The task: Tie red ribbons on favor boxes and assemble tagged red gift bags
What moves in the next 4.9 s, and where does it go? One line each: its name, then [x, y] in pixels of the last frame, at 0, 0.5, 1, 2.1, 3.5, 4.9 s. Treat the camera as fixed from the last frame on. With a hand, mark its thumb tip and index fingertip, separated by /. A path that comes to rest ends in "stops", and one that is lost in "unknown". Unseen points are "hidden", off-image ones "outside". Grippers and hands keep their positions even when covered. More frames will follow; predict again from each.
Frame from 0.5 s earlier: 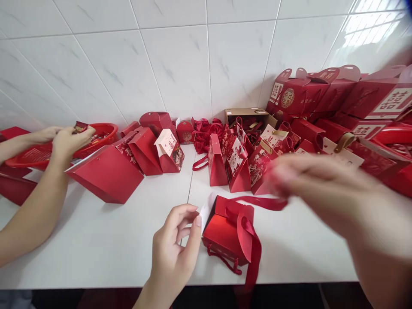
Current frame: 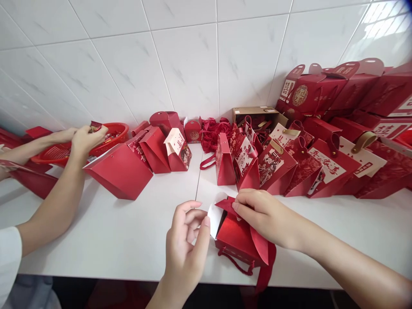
red favor box with rope handle: [239, 237] [246, 241] [246, 232] [251, 233] [249, 233] [281, 303]
dark red satin ribbon: [263, 249] [256, 240] [226, 212] [242, 222] [254, 217] [287, 237]
left hand: [207, 216]/[202, 209] [216, 222]/[217, 209] [168, 209]/[161, 207] [214, 225]/[208, 234] [189, 215]/[199, 206] [240, 169]/[237, 174]
right hand: [232, 203]/[250, 218] [228, 210]/[243, 226] [276, 223]/[273, 208] [288, 218]/[284, 199] [352, 208]/[353, 214] [351, 123]/[337, 130]

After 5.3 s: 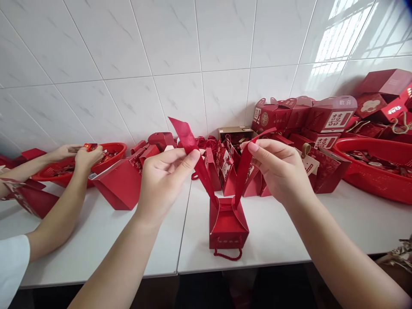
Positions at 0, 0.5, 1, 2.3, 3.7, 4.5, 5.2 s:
red favor box with rope handle: [228, 224] [227, 222] [228, 220] [225, 219] [228, 217] [225, 212] [227, 223]
dark red satin ribbon: [227, 196] [225, 195] [227, 193] [224, 180] [222, 212] [221, 206] [223, 211]
left hand: [199, 152]/[201, 155] [211, 147]/[216, 151] [203, 148]/[210, 153] [203, 177]/[202, 161] [215, 217]/[207, 225] [213, 205]/[220, 209] [216, 211]/[224, 215]
right hand: [250, 146]/[249, 148] [247, 140]/[248, 150] [251, 139]/[249, 148] [249, 183]/[236, 178] [235, 210]/[247, 216] [231, 201]/[232, 209] [231, 219]/[235, 217]

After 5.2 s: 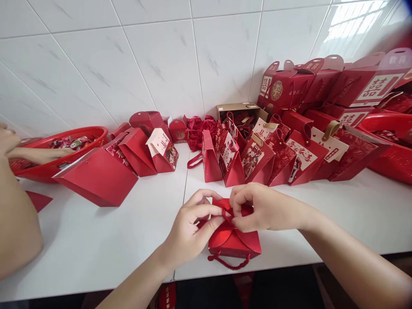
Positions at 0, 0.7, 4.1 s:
red favor box with rope handle: [233, 232] [225, 225] hidden
left hand: [219, 215]/[229, 221] [191, 206]/[197, 212] unknown
right hand: [238, 227]/[244, 224] [259, 230]/[266, 239] [210, 218]/[212, 222]

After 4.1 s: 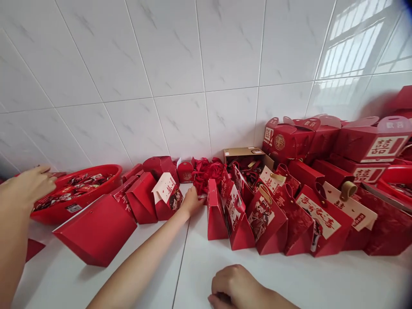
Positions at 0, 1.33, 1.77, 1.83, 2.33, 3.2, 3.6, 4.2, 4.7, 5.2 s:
red favor box with petal flaps: [160, 168] [160, 173] [158, 166] [154, 160] outside outside outside outside outside outside
crimson satin ribbon: hidden [209, 283] [257, 304] [265, 307] outside [243, 300] outside outside outside outside
right hand: [215, 303]/outside [253, 216]/[232, 197] unknown

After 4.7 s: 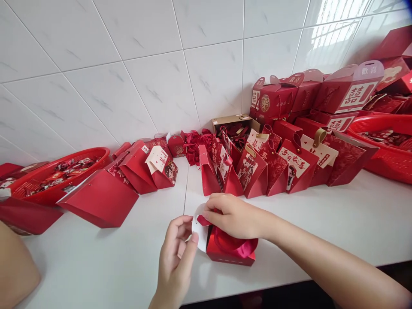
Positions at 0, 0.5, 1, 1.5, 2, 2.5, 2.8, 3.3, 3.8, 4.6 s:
red favor box with petal flaps: [229, 240] [234, 241] [238, 244] [237, 235] [236, 237] [239, 235] [239, 235] [239, 235] [234, 242] [235, 294]
crimson satin ribbon: [237, 244] [241, 244] [245, 247] [214, 226] [237, 227] [238, 224] [234, 225] [237, 224] [240, 226] [230, 225]
left hand: [194, 229]/[190, 221] [199, 233]/[194, 222] [200, 222]/[204, 226] [161, 223]/[159, 221] [205, 230]/[196, 241] [190, 241]/[203, 244] [203, 257]/[206, 239] [183, 233]/[180, 228] [157, 224]/[154, 221] [201, 170]/[201, 168]
right hand: [206, 215]/[219, 223] [210, 217]/[225, 223] [207, 220]/[215, 231] [261, 215]/[261, 211] [259, 223]/[277, 231] [274, 208]/[285, 212] [266, 240]/[268, 253] [273, 213]/[273, 214] [307, 192]/[297, 189] [248, 152]/[232, 164]

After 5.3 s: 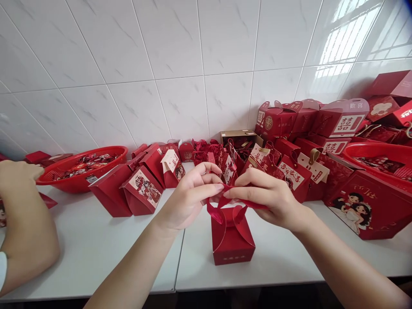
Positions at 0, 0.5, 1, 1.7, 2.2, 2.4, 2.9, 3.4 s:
red favor box with petal flaps: [232, 236] [232, 234] [228, 234] [232, 240] [232, 245] [237, 258] [231, 249] [229, 250]
crimson satin ribbon: [225, 197] [229, 199] [231, 222] [229, 228] [230, 228] [232, 237] [229, 239] [228, 239]
left hand: [224, 185]/[220, 173] [197, 192]/[196, 180] [197, 221]/[195, 217] [206, 240]/[207, 246] [218, 230]/[238, 222] [220, 235]/[242, 238] [199, 230]/[204, 235] [199, 223]/[202, 228]
right hand: [243, 195]/[223, 199] [272, 199]/[260, 188] [276, 209]/[273, 200] [257, 214]/[262, 228] [228, 234]/[232, 237] [237, 251]/[241, 246] [258, 247]/[259, 249] [259, 255]/[258, 258]

